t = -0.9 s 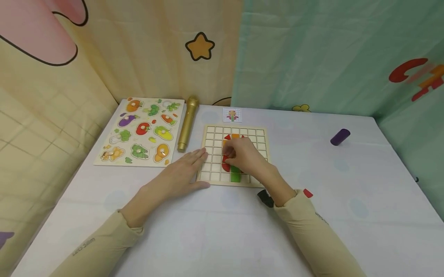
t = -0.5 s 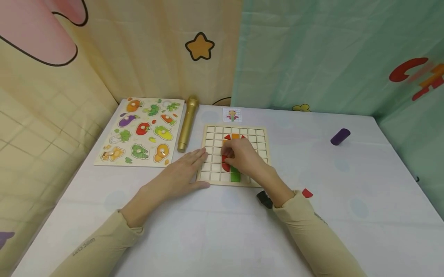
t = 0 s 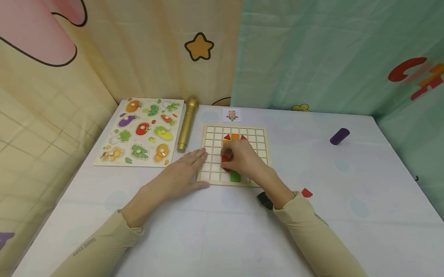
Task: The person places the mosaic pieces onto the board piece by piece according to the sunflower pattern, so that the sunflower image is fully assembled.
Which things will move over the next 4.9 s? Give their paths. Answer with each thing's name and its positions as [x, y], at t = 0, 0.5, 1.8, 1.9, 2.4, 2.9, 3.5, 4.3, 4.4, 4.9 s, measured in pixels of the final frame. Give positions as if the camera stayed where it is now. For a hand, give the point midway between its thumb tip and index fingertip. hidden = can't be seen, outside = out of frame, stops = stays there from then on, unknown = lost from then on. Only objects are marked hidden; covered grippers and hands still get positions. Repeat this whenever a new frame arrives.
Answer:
red quarter-circle mosaic piece: [307, 193] [307, 193] [307, 193] [307, 193] [303, 188] [268, 171] [233, 161] [220, 160] stops
right hand: [219, 163] [222, 162] [305, 194] [305, 195] [302, 191] [263, 174] [229, 165] [216, 161] stops

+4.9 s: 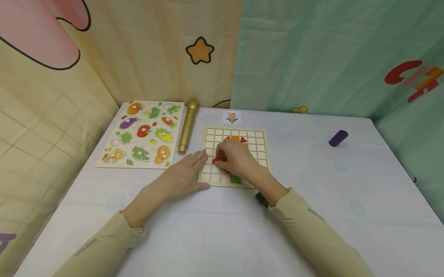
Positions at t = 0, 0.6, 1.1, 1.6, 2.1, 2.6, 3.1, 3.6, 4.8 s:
right hand: [214, 163] [220, 164] [217, 165] [239, 163] [241, 168] [244, 165] [251, 164] [249, 157] [243, 158]

